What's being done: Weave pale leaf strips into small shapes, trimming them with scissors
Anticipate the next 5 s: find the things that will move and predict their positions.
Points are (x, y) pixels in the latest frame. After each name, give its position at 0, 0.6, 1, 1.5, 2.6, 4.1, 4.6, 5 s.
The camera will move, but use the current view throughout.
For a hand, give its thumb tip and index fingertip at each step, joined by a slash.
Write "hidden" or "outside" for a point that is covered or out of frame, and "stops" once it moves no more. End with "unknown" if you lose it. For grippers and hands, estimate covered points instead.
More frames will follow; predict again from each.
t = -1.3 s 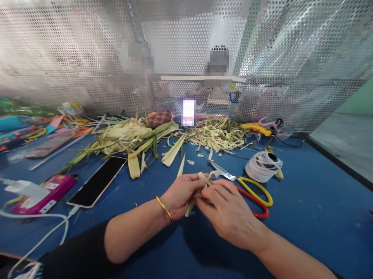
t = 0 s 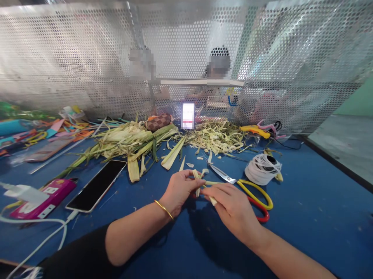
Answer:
pale woven leaf strip piece: (202, 182) (214, 191) (212, 191) (206, 177) (208, 186) stops
left hand: (210, 181)/(204, 178) (222, 192)/(217, 199) (219, 195)/(216, 190) (208, 179)/(206, 178) (209, 189)/(206, 185) stops
right hand: (212, 195)/(200, 196) (216, 182)/(222, 193) (213, 181)/(221, 193) (210, 193)/(210, 180) (217, 181)/(212, 182) (221, 176)/(212, 179) (227, 172)/(219, 173) (219, 179)/(218, 180)

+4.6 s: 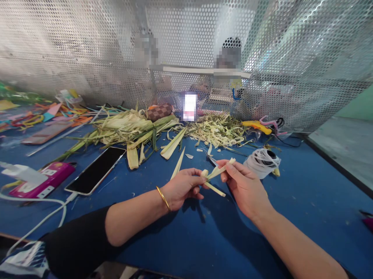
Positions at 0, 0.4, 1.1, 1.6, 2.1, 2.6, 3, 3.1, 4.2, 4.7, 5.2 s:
pale woven leaf strip piece: (206, 177) (206, 177) (209, 180) (210, 187) (216, 197) (215, 196) (209, 178) (209, 180) (205, 174) (206, 176) (204, 172)
left hand: (208, 180)/(205, 177) (209, 180)/(205, 177) (208, 183)/(205, 179) (212, 191)/(212, 194) (219, 204)/(214, 209) (223, 201)/(210, 209) (219, 184)/(209, 190) (220, 187)/(209, 192) (214, 174)/(209, 178) (210, 176)/(210, 178) (209, 167)/(206, 173)
right hand: (226, 163)/(218, 164) (218, 169)/(216, 170) (211, 182)/(212, 185) (209, 179)/(209, 183) (219, 168)/(222, 174) (217, 170)/(219, 173) (214, 172)/(216, 180) (213, 175)/(216, 183) (202, 201)/(193, 195) (199, 211)/(190, 204) (214, 176)/(213, 178)

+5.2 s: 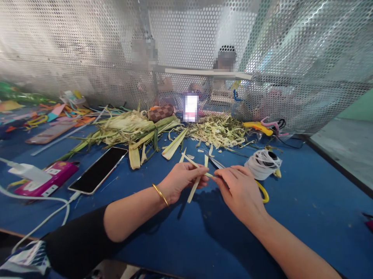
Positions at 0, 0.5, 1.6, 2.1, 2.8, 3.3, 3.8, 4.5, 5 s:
pale woven leaf strip piece: (205, 173) (210, 178) (214, 196) (215, 196) (211, 183) (209, 174) (209, 176) (208, 176) (207, 172)
left hand: (210, 168)/(207, 174) (215, 171)/(208, 181) (223, 195)/(213, 204) (221, 198)/(220, 205) (218, 175)/(214, 190) (214, 170)/(213, 178) (217, 181)/(213, 177) (216, 176)/(210, 182) (210, 161)/(211, 177)
right hand: (215, 176)/(214, 178) (214, 170)/(218, 181) (208, 182)/(207, 189) (214, 174)/(215, 178) (216, 176)/(218, 186) (219, 179)/(211, 175) (208, 196)/(199, 197) (215, 180)/(220, 195) (216, 180)/(219, 195)

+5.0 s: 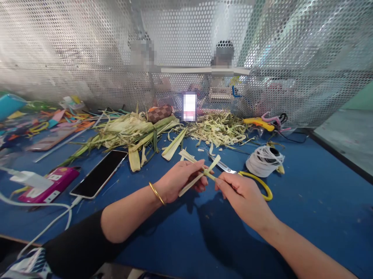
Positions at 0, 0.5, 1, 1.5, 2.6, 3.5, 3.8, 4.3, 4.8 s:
pale woven leaf strip piece: (206, 172) (210, 179) (213, 185) (206, 171) (214, 173) (209, 171) (209, 175) stops
left hand: (209, 161)/(211, 176) (218, 176)/(214, 186) (220, 184)/(212, 195) (216, 173)/(211, 173) (215, 182)/(218, 173) (211, 170)/(213, 169) (215, 174)/(216, 178) (211, 173)/(213, 177) (213, 172)/(213, 181)
right hand: (216, 179)/(220, 194) (215, 172)/(216, 179) (218, 169)/(220, 181) (208, 186)/(213, 196) (222, 165)/(223, 169) (211, 177)/(207, 179) (211, 183)/(208, 191) (214, 182)/(210, 191) (215, 182)/(213, 190)

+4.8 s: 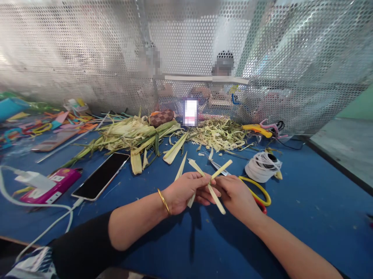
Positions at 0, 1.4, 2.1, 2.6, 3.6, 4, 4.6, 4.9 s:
pale woven leaf strip piece: (209, 180) (209, 180) (205, 174) (210, 185) (209, 198) (208, 185) (209, 182) (209, 182)
left hand: (214, 176)/(215, 185) (216, 176)/(216, 187) (209, 172)/(210, 180) (216, 182)/(216, 192) (220, 193)/(212, 212) (214, 181)/(214, 195) (217, 180)/(217, 187) (220, 184)/(216, 190)
right hand: (216, 186)/(214, 194) (218, 186)/(211, 193) (208, 189)/(218, 203) (221, 171)/(223, 179) (219, 180)/(218, 185) (221, 183)/(216, 184) (216, 185)/(212, 191) (203, 200)/(195, 198)

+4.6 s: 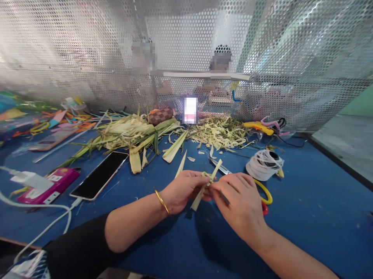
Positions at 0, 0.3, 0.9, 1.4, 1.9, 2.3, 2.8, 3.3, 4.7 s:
pale woven leaf strip piece: (209, 181) (209, 180) (211, 181) (203, 172) (211, 179) (212, 181) (207, 174) (211, 177) (212, 184)
left hand: (217, 179)/(217, 186) (220, 183)/(216, 189) (217, 182)/(220, 186) (211, 174)/(207, 176) (214, 183)/(217, 187) (217, 186)/(216, 192) (212, 175)/(209, 177) (217, 179)/(213, 177) (213, 187)/(209, 184)
right hand: (216, 184)/(212, 190) (203, 199)/(195, 197) (216, 178)/(221, 187) (214, 181)/(210, 171) (217, 180)/(216, 183) (216, 181)/(220, 187) (215, 179)/(217, 178) (219, 177)/(216, 178) (216, 187)/(216, 189)

